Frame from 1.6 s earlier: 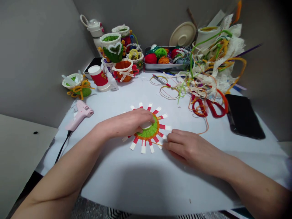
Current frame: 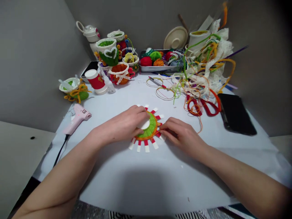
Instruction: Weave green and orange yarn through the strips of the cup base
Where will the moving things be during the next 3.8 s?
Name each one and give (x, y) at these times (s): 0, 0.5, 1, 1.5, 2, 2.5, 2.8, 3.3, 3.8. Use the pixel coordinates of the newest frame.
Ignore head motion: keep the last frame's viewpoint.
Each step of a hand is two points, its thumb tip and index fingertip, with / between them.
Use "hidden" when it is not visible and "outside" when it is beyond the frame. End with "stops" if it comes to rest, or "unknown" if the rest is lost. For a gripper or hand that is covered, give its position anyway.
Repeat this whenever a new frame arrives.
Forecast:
orange yarn strand: (201, 128) (189, 127) (192, 127) (192, 125) (188, 120) (186, 124) (188, 120) stops
left hand: (141, 128)/(147, 124) (137, 128)/(150, 127) (137, 129)/(150, 127) (144, 133)/(151, 124) (140, 127)/(149, 131) (139, 128)/(147, 132) (137, 128)/(146, 132) (144, 130)/(151, 123) (145, 130)/(150, 120)
right hand: (161, 130)/(159, 132) (165, 147)/(166, 154) (165, 141)/(164, 145) (160, 129)/(159, 133) (164, 133)/(160, 136) (168, 148)/(169, 155) (166, 134)/(165, 138) (162, 126)/(162, 129) (162, 127)/(161, 129)

